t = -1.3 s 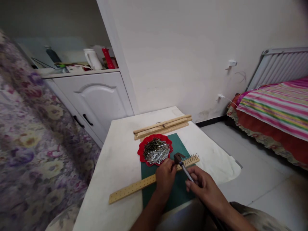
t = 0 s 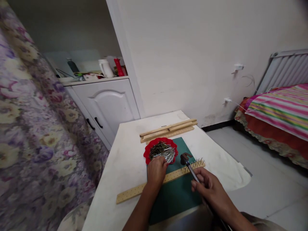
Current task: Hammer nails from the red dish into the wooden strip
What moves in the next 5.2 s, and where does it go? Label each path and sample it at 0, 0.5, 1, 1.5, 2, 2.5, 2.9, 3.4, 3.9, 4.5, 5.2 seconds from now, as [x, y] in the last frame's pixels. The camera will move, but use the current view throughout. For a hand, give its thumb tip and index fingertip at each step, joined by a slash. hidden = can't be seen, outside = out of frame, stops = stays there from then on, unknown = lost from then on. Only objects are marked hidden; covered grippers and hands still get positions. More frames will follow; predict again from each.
claw hammer with black handle: [198, 181] [197, 180] [198, 176] [198, 176] [201, 174] [200, 176] [201, 181] [199, 190] [199, 190] [199, 183] [198, 183]
metal nail: hidden hidden [184, 175] [188, 177] [178, 171] [182, 168] [183, 169] [182, 170] [182, 171] hidden hidden
left hand: [166, 163]/[165, 165] [163, 163]/[163, 165] [176, 177]/[177, 179] [186, 179]/[185, 177] [177, 171]/[178, 174] [180, 171]/[182, 173] [181, 170]/[183, 173] [180, 172]/[182, 176] [180, 172]/[182, 176] [164, 160]/[167, 159] [163, 159]/[165, 159]
right hand: [192, 180]/[193, 181] [192, 180]/[194, 180] [192, 173]/[193, 171] [192, 175]/[192, 171] [194, 172]/[194, 170] [194, 174]/[193, 172] [194, 180]/[195, 179] [194, 190]/[194, 188] [193, 191]/[194, 190] [193, 184]/[194, 184] [192, 183]/[193, 182]

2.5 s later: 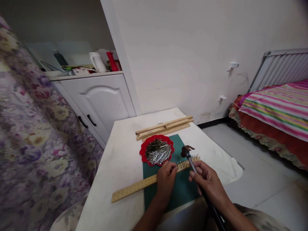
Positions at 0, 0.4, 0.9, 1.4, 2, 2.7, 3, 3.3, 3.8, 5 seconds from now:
claw hammer with black handle: [196, 173] [197, 177] [195, 186] [195, 186] [195, 180] [194, 179] [190, 176] [186, 169] [184, 169] [194, 169]
metal nail: hidden hidden hidden hidden hidden hidden [157, 154] [170, 164] [175, 167] [173, 164]
left hand: [176, 168]/[178, 170] [177, 167]/[179, 170] [176, 169]/[178, 172] [176, 169]/[178, 173] [160, 158]/[163, 157] [159, 157]/[161, 157] [155, 158]/[158, 155] [165, 165]/[166, 162] [174, 171]/[173, 168] [172, 165]/[175, 168]
right hand: [190, 171]/[189, 169] [190, 177]/[190, 176] [190, 186]/[190, 185] [189, 187]/[190, 186] [189, 181]/[190, 181] [188, 179]/[189, 179] [184, 176]/[185, 175] [178, 167]/[180, 165] [178, 165]/[179, 163] [188, 166]/[189, 167]

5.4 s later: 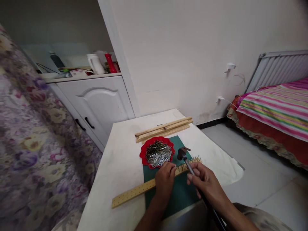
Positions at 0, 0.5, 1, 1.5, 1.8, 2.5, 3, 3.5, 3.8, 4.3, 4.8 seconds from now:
claw hammer with black handle: [194, 175] [191, 184] [193, 180] [193, 180] [193, 180] [192, 180] [191, 177] [193, 176] [191, 176] [197, 172] [196, 174]
metal nail: hidden hidden hidden hidden hidden hidden [168, 164] [183, 179] [182, 176] [175, 170] [176, 170]
left hand: [174, 168]/[177, 170] [173, 169]/[176, 172] [174, 171]/[177, 171] [156, 162]/[156, 164] [156, 163]/[156, 165] [157, 162]/[157, 164] [167, 168]/[169, 171] [178, 181]/[181, 184] [180, 176]/[180, 177] [174, 171]/[176, 174] [175, 171]/[178, 174]
right hand: [187, 174]/[189, 173] [187, 186]/[186, 183] [188, 181]/[188, 179] [186, 180]/[188, 180] [187, 181]/[189, 180] [186, 181]/[188, 179] [183, 176]/[186, 173] [185, 174]/[188, 173] [185, 175]/[186, 172] [190, 170]/[191, 168] [189, 172]/[191, 171]

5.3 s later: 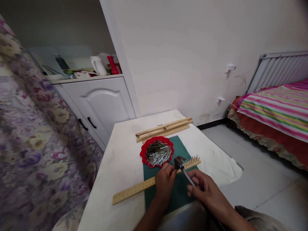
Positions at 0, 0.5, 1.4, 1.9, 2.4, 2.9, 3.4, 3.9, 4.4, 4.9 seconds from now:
claw hammer with black handle: [193, 184] [193, 184] [196, 177] [195, 177] [193, 176] [193, 176] [189, 171] [192, 169] [195, 169] [197, 168]
wooden strip studded with nails: [157, 180] [157, 180] [163, 177] stops
metal nail: hidden hidden hidden hidden hidden hidden [177, 167] [182, 171] [173, 168] [176, 166]
left hand: [174, 170]/[176, 174] [174, 171]/[176, 174] [170, 178]/[176, 174] [156, 161]/[157, 162] [158, 156]/[160, 155] [156, 157]/[160, 158] [173, 171]/[175, 166] [180, 175]/[179, 172] [173, 167]/[174, 169] [176, 167]/[178, 168]
right hand: [187, 186]/[188, 184] [187, 185]/[188, 183] [190, 177]/[190, 175] [189, 176]/[188, 175] [187, 176]/[188, 175] [187, 176]/[187, 174] [181, 170]/[184, 166] [185, 168]/[187, 166] [188, 166]/[189, 165] [190, 167]/[192, 166]

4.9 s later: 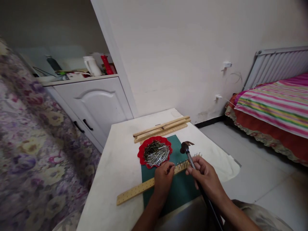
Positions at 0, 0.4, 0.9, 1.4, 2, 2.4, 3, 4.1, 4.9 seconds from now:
claw hammer with black handle: [194, 168] [194, 170] [191, 177] [190, 182] [190, 181] [187, 180] [190, 179] [191, 174] [196, 171]
metal nail: hidden hidden hidden hidden hidden hidden hidden [181, 177] [175, 168]
left hand: [174, 167]/[176, 168] [174, 166]/[176, 167] [174, 167]/[177, 168] [173, 168]/[176, 170] [173, 171]/[176, 172] [147, 163]/[147, 166] [148, 165]/[149, 166] [179, 177]/[176, 175] [175, 169]/[177, 172]
right hand: [187, 167]/[190, 166] [187, 168]/[189, 167] [185, 177]/[187, 176] [185, 184]/[186, 182] [184, 184]/[185, 182] [183, 183]/[184, 182] [185, 180]/[186, 180] [183, 175]/[185, 169] [190, 169]/[191, 167]

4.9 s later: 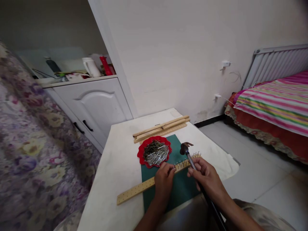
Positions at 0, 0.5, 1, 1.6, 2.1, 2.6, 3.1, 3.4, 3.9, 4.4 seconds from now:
claw hammer with black handle: [195, 169] [194, 173] [192, 185] [192, 185] [191, 181] [191, 180] [185, 175] [182, 174] [184, 173] [189, 171]
metal nail: hidden hidden hidden hidden hidden hidden [157, 166] [168, 174] [173, 171] [172, 166]
left hand: [174, 168]/[176, 171] [175, 169]/[177, 171] [173, 171]/[176, 173] [174, 172]/[177, 175] [159, 166]/[162, 168] [157, 168]/[159, 170] [155, 167]/[159, 167] [164, 171]/[167, 172] [167, 171]/[170, 171] [170, 167]/[174, 168]
right hand: [189, 168]/[190, 166] [187, 172]/[189, 171] [187, 189]/[188, 186] [186, 188]/[187, 186] [185, 182]/[185, 182] [185, 182]/[186, 182] [177, 176]/[179, 173] [173, 174]/[176, 169] [177, 174]/[179, 170] [181, 172]/[184, 169]

